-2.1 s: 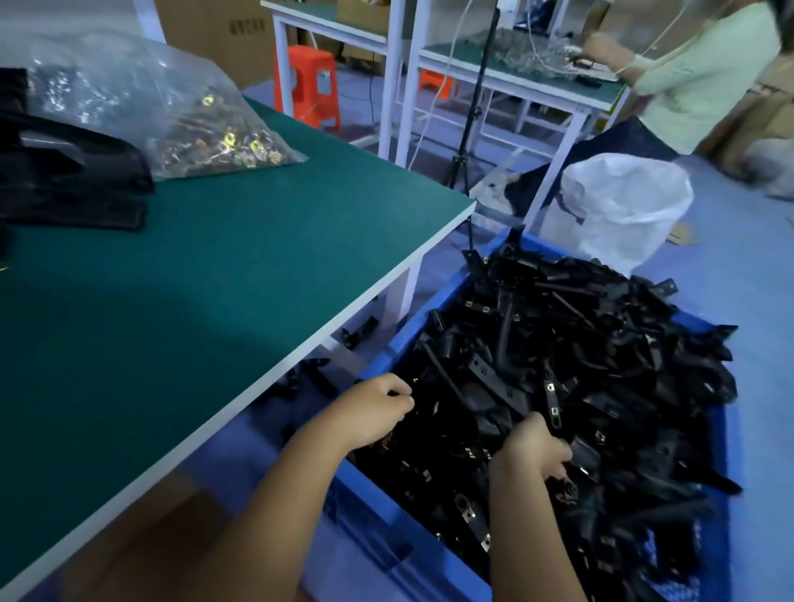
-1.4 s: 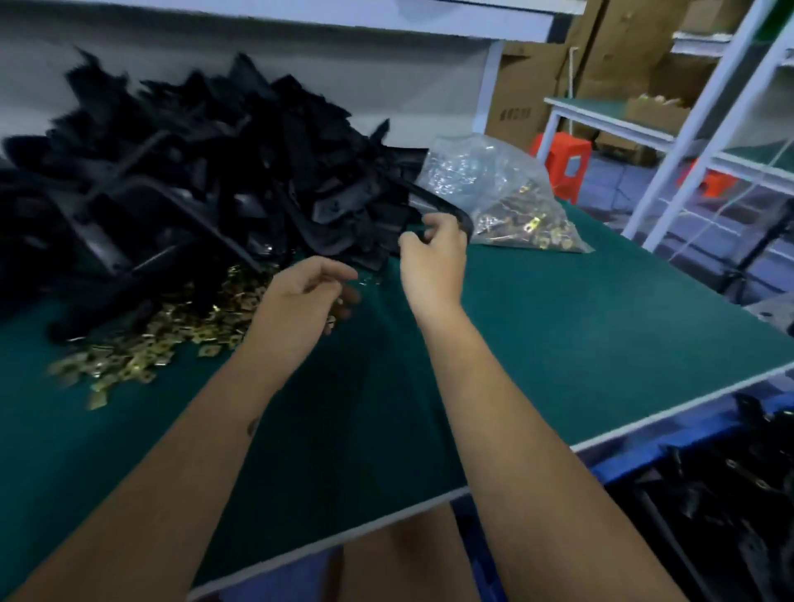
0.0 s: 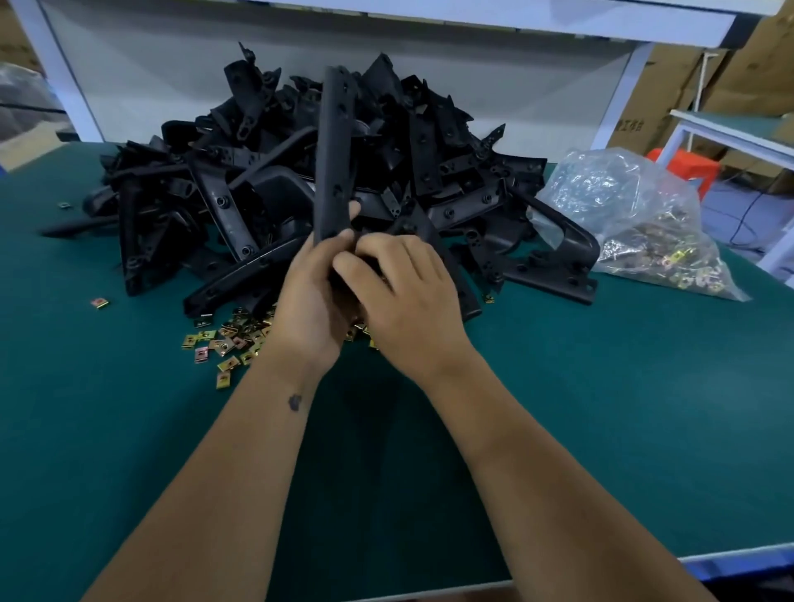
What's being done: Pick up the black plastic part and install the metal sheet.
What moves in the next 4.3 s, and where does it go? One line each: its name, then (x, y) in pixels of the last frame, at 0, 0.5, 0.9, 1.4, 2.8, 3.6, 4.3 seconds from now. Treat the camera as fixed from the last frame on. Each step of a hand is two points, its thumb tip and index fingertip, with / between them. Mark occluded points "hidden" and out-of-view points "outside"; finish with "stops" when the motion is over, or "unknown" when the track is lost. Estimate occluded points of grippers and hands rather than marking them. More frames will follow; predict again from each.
black plastic handle part: (334, 174) (252, 241) (257, 246) (274, 246) (304, 234) (312, 231) (327, 235)
left hand: (348, 229)/(364, 207) (326, 242)/(313, 213) (327, 242)/(323, 235) (343, 248)/(328, 238) (356, 244)/(354, 245) (364, 249)/(368, 244) (373, 249)/(367, 242)
right hand: (368, 257)/(348, 241) (415, 275)/(400, 274) (369, 307)/(363, 289) (358, 311)/(351, 297) (413, 248)/(409, 240) (401, 257)/(404, 245) (399, 251)/(408, 236)

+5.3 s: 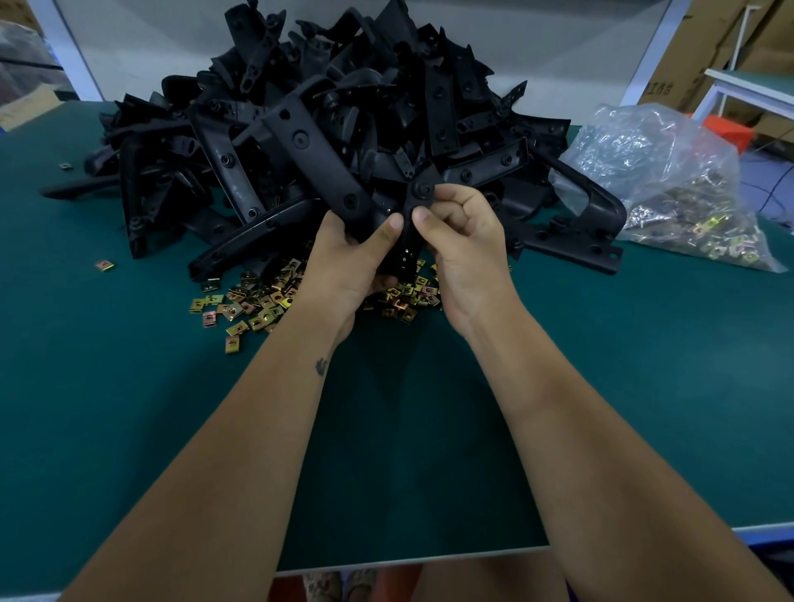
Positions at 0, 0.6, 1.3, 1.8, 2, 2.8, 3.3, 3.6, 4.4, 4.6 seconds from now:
black plastic handle part: (347, 196) (313, 196) (315, 197) (316, 197) (322, 196) stops
left hand: (393, 213)/(378, 208) (357, 202)/(349, 207) (358, 204)/(352, 207) (367, 208)/(355, 203) (375, 215)/(360, 204) (377, 224)/(360, 211) (378, 225)/(360, 213) (378, 225)/(359, 210) (378, 226)/(358, 216) (378, 225)/(355, 216)
right hand: (413, 215)/(427, 195) (430, 237)/(414, 222) (407, 272)/(398, 266) (419, 225)/(412, 208) (426, 218)/(421, 203) (413, 231)/(409, 220) (414, 224)/(409, 214) (413, 224)/(410, 215) (411, 229)/(408, 222) (410, 230)/(407, 223)

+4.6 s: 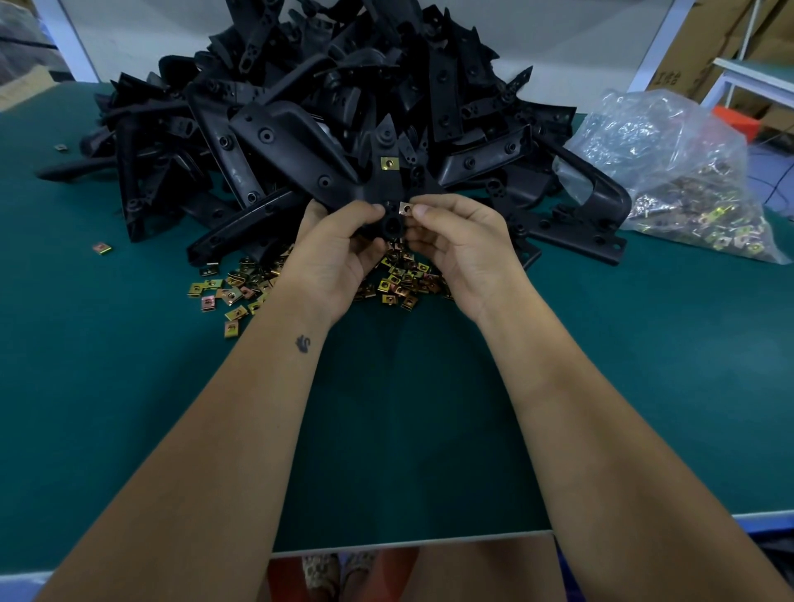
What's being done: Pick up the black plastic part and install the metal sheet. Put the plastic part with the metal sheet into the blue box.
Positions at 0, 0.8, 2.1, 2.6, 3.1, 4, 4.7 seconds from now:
black plastic handle part: (325, 181) (330, 176) (339, 188) (350, 182) (580, 238) outside hidden
small brass metal clip: (390, 163) (402, 161) (412, 163) (430, 163) (680, 206) outside hidden
small brass metal clip: (406, 209) (413, 207) (422, 207) (438, 211) (700, 249) outside hidden
left hand: (380, 210)/(357, 200) (394, 211)/(370, 178) (391, 219)/(403, 200) (378, 189)/(385, 187) (593, 224)/(574, 213) outside (646, 283)/(701, 293)
right hand: (412, 216)/(409, 208) (417, 214)/(417, 204) (398, 198)/(408, 236) (412, 205)/(415, 241) (649, 268)/(663, 261) outside (684, 278)/(687, 248)

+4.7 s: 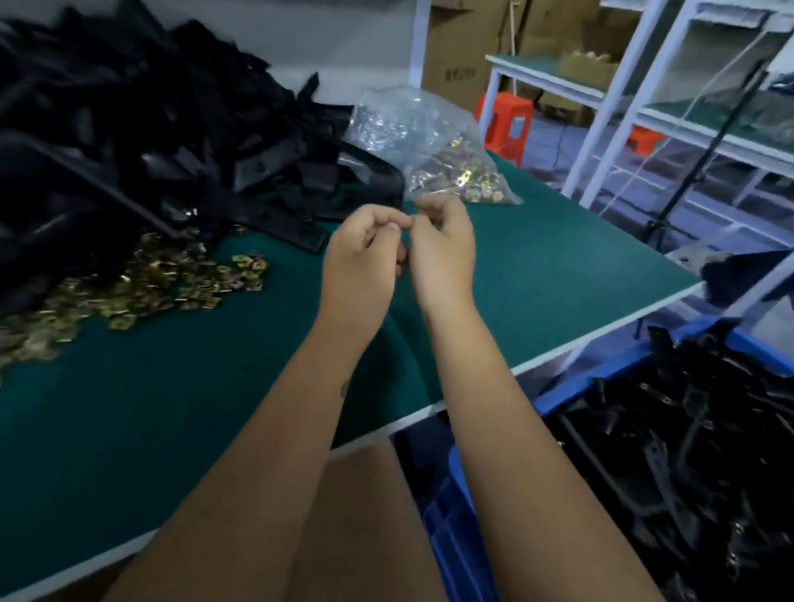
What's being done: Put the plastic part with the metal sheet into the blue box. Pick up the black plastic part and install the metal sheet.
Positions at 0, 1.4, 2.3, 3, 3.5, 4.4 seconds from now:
black plastic handle part: (254, 213) (129, 190) (97, 181) (49, 177) (31, 208) (73, 211)
small brass metal clip: hidden hidden hidden (202, 217) (214, 199) (196, 207)
left hand: (385, 235)/(412, 232) (146, 214)/(151, 209) (150, 226)/(128, 208) (139, 208)/(131, 215) (158, 227)/(136, 224) (189, 237)/(171, 208)
right hand: (417, 226)/(411, 203) (274, 159)/(260, 150) (231, 262)/(222, 260) (214, 215)/(204, 216) (226, 206)/(214, 201) (203, 216)/(198, 204)

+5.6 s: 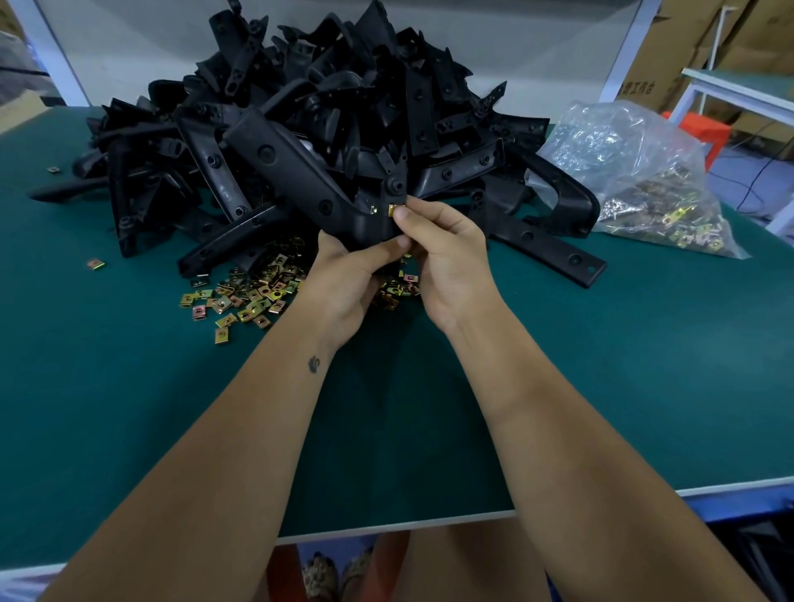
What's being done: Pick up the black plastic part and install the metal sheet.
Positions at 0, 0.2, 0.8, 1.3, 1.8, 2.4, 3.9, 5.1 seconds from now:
black plastic handle part: (326, 206) (325, 205) (343, 199) (278, 205) (290, 204) (303, 206) (314, 202) (322, 198)
small brass metal clip: (393, 210) (394, 205) (418, 207) (342, 176) (353, 187) (360, 181) (374, 182) (389, 182)
left hand: (405, 249)/(377, 215) (406, 245)/(376, 215) (412, 243)/(375, 204) (355, 217)/(324, 209) (359, 227)/(329, 215) (366, 217)/(341, 217) (367, 231)/(364, 213) (385, 233)/(359, 207)
right hand: (391, 217)/(397, 206) (392, 212)/(397, 199) (396, 198)/(408, 246) (424, 248)/(412, 225) (409, 262)/(403, 249) (415, 253)/(410, 250) (398, 221)/(387, 225) (402, 219)/(394, 231)

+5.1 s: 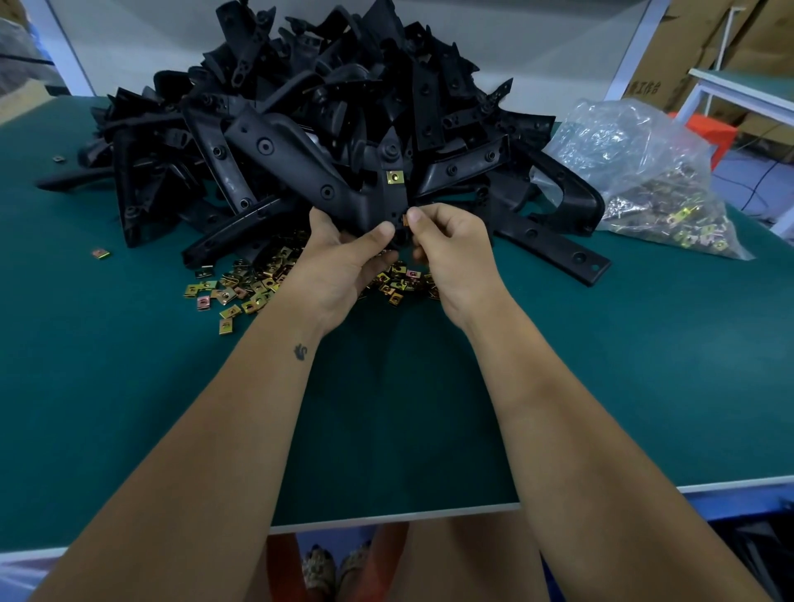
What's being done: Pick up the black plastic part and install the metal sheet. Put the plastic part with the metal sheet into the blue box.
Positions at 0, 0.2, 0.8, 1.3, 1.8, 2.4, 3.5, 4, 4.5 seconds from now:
black plastic handle part: (328, 191) (328, 192) (323, 193) (328, 200) (335, 206) (364, 195) outside hidden hidden
small brass metal clip: (395, 176) (394, 179) (388, 171) (391, 169) (396, 173) (432, 166) hidden hidden hidden
small brass metal clip: (406, 220) (404, 220) (408, 214) (412, 209) (409, 213) (445, 208) hidden hidden hidden
left hand: (390, 227)/(365, 200) (389, 229)/(365, 201) (374, 220)/(363, 199) (379, 229)/(374, 198) (386, 231)/(382, 205) (395, 212)/(400, 196) outside outside (485, 227)/(508, 235)
right hand: (407, 214)/(399, 225) (405, 214)/(399, 228) (399, 203)/(390, 208) (377, 210)/(398, 229) (389, 205)/(395, 238) (418, 216)/(417, 219) outside unknown

